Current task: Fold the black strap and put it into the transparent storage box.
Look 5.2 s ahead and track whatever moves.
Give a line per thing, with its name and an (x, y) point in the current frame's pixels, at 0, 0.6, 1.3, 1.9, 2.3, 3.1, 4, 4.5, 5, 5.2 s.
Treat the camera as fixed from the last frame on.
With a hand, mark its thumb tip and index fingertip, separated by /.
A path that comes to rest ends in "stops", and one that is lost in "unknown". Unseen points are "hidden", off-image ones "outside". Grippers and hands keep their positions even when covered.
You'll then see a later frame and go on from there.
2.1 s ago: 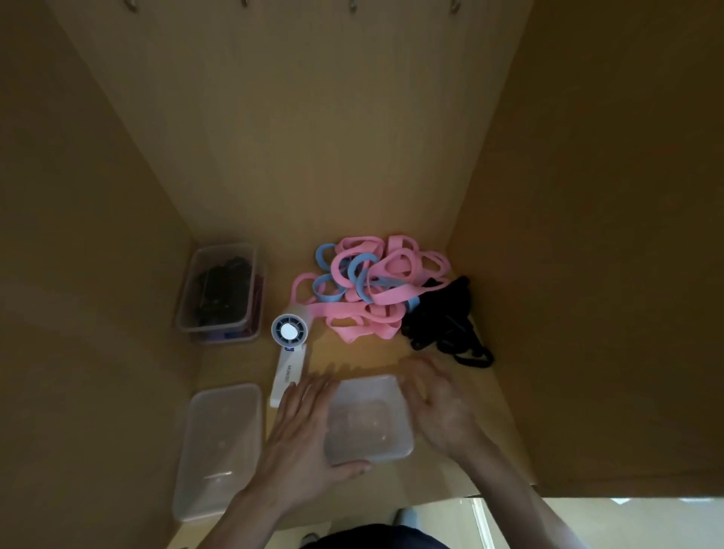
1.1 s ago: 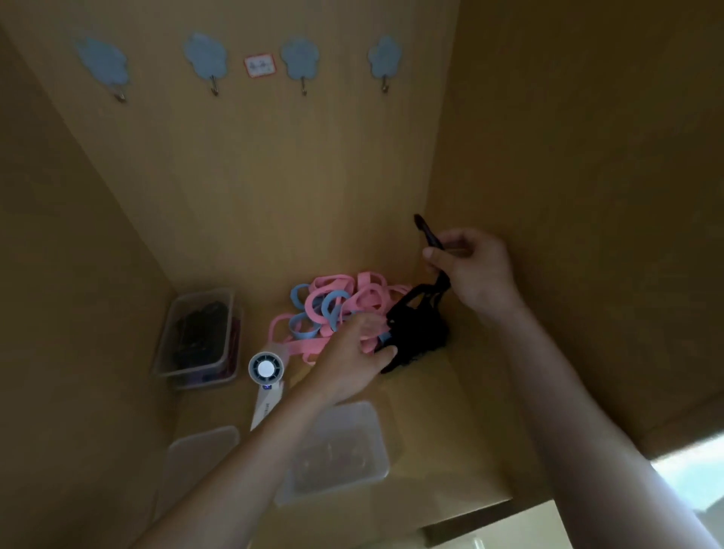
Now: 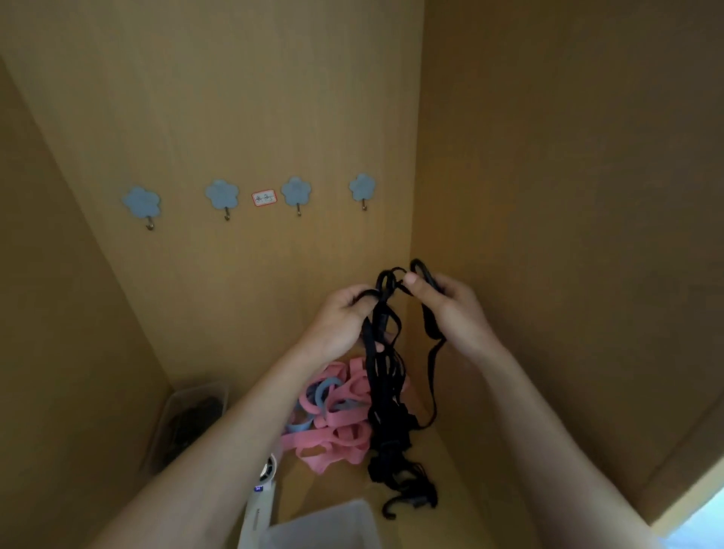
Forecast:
long black strap with hooks: (388, 334) (401, 342) (401, 333) (403, 350) (399, 347) (405, 311) (400, 363) (379, 321) (386, 280) (388, 282)
short black strap with hooks: (398, 466) (396, 463) (393, 454) (397, 460) (398, 457) (412, 464) (412, 452) (402, 451) (393, 450) (393, 450)
left hand: (374, 294)/(389, 297) (384, 328)/(392, 332) (340, 321)/(349, 334) (400, 347)/(391, 339) (381, 340)/(386, 344) (380, 386)/(391, 359) (403, 317)/(390, 302) (374, 199)/(393, 195) (311, 277)/(343, 244) (363, 350)/(378, 315)
right hand: (406, 276)/(404, 290) (417, 287)/(413, 303) (423, 272)/(414, 276) (379, 281)/(392, 297) (375, 282)/(386, 293) (423, 226)/(427, 238) (446, 283)/(455, 298) (378, 286)/(393, 283) (408, 205)/(404, 205) (393, 200)/(393, 202)

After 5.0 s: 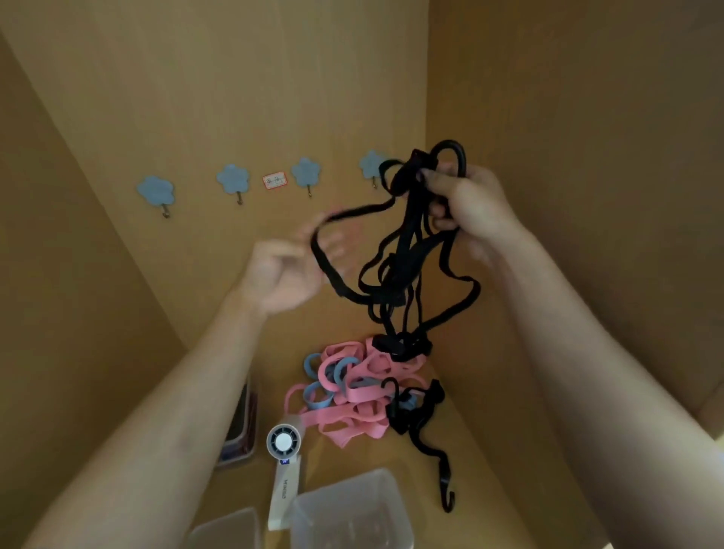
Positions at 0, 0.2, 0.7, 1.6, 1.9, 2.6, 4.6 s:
long black strap with hooks: (402, 255) (403, 257) (380, 323) (317, 389) (335, 393) (318, 361) (285, 283)
left hand: (327, 254)/(356, 221) (380, 326)/(394, 291) (283, 284)/(295, 279) (217, 239)/(224, 225) (251, 210)/(282, 218) (237, 149)/(276, 174) outside
right hand: (421, 177)/(417, 177) (406, 174)/(406, 175) (431, 273)/(425, 263) (417, 218)/(409, 229) (380, 216)/(384, 242) (287, 274)/(298, 288) (410, 350)/(396, 363)

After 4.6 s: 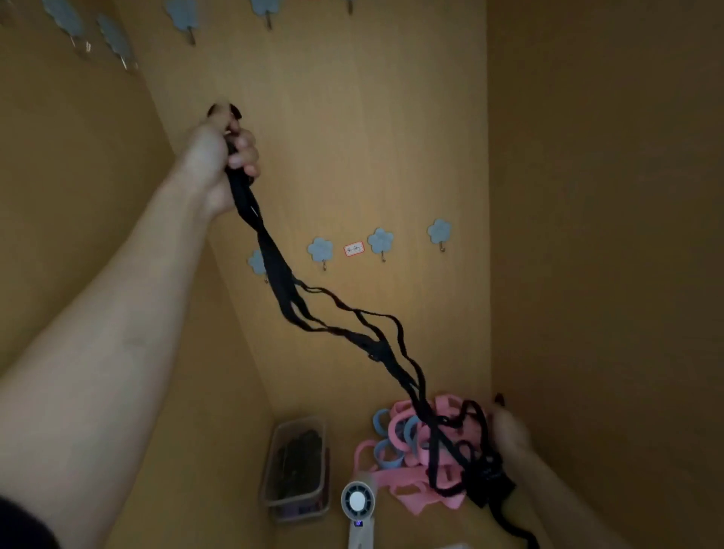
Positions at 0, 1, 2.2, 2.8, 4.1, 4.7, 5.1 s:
long black strap with hooks: (368, 343) (401, 383) (404, 408) (399, 417) (462, 379) (469, 393) (466, 389)
left hand: (230, 106)/(236, 133) (391, 308)/(397, 310) (402, 295)/(412, 303) (362, 258)/(372, 270) (397, 346)/(410, 340) (384, 355)/(386, 346) (348, 326)/(352, 327)
right hand: (486, 413)/(471, 427) (416, 215)/(413, 218) (390, 333)/(387, 316) (385, 339)/(384, 334) (442, 304)/(457, 324) (446, 333)/(441, 349) (447, 355)/(444, 368)

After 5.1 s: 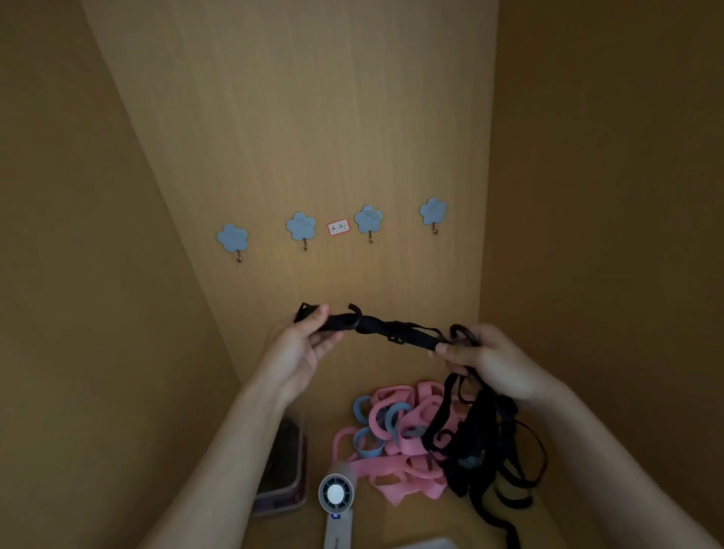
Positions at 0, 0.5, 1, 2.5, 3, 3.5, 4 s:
long black strap with hooks: (458, 385) (451, 361) (447, 382) (441, 408) (430, 456) (426, 406) (368, 394)
left hand: (331, 313)/(334, 313) (375, 370)/(381, 369) (363, 328)/(365, 325) (411, 388)/(424, 382) (379, 374)/(381, 362) (393, 407)/(408, 399) (320, 357)/(317, 352)
right hand: (439, 347)/(435, 362) (449, 299)/(445, 306) (436, 333)/(435, 347) (435, 376)/(429, 370) (399, 435)/(409, 444) (426, 360)/(442, 372) (406, 407)/(425, 440)

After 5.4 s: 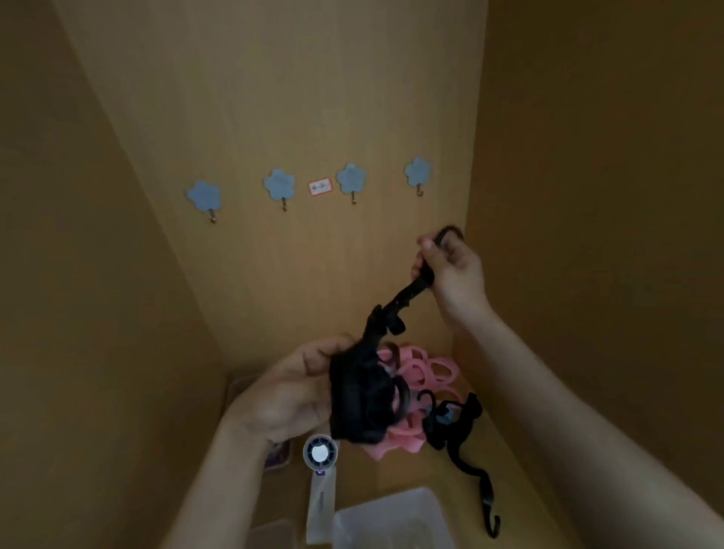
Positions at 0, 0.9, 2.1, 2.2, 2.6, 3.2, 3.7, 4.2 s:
long black strap with hooks: (368, 385) (415, 406) (400, 393) (393, 388) (389, 432) (379, 539) outside outside
open transparent storage box: (393, 525) (393, 525) (393, 525) (393, 525) (393, 525) (378, 544) (380, 540) (377, 523)
left hand: (354, 372)/(379, 357) (398, 396)/(406, 379) (384, 394)/(376, 368) (375, 391)/(368, 364) (367, 445)/(365, 411) outside/(365, 512) outside/(358, 504) outside/(365, 514)
right hand: (424, 245)/(419, 251) (403, 338)/(397, 349) (427, 362)/(413, 365) (418, 362)/(403, 361) (385, 441)/(394, 425) outside/(390, 525) (365, 537)/outside (369, 537)/outside

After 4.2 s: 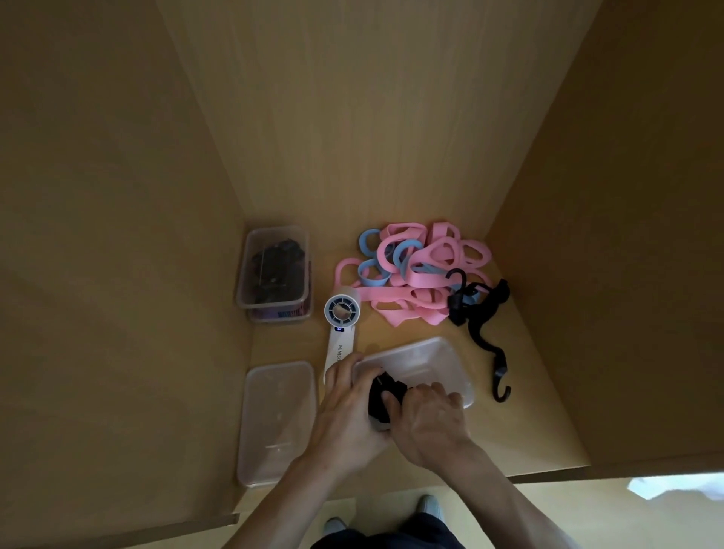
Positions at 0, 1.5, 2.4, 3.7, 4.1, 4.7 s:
long black strap with hooks: (385, 398) (421, 396) (416, 394) hidden hidden hidden
short black strap with hooks: (477, 319) (483, 315) (537, 167) outside outside outside
open transparent storage box: (414, 380) (437, 386) (441, 383) hidden hidden hidden
left hand: (397, 408)/(387, 370) (408, 370)/(408, 337) (553, 180)/(549, 187) (371, 187)/(368, 188) (361, 164)/(358, 157) (337, 179)/(347, 174)
right hand: (388, 389)/(409, 404) (497, 375)/(500, 381) (690, 91)/(699, 99) outside outside outside

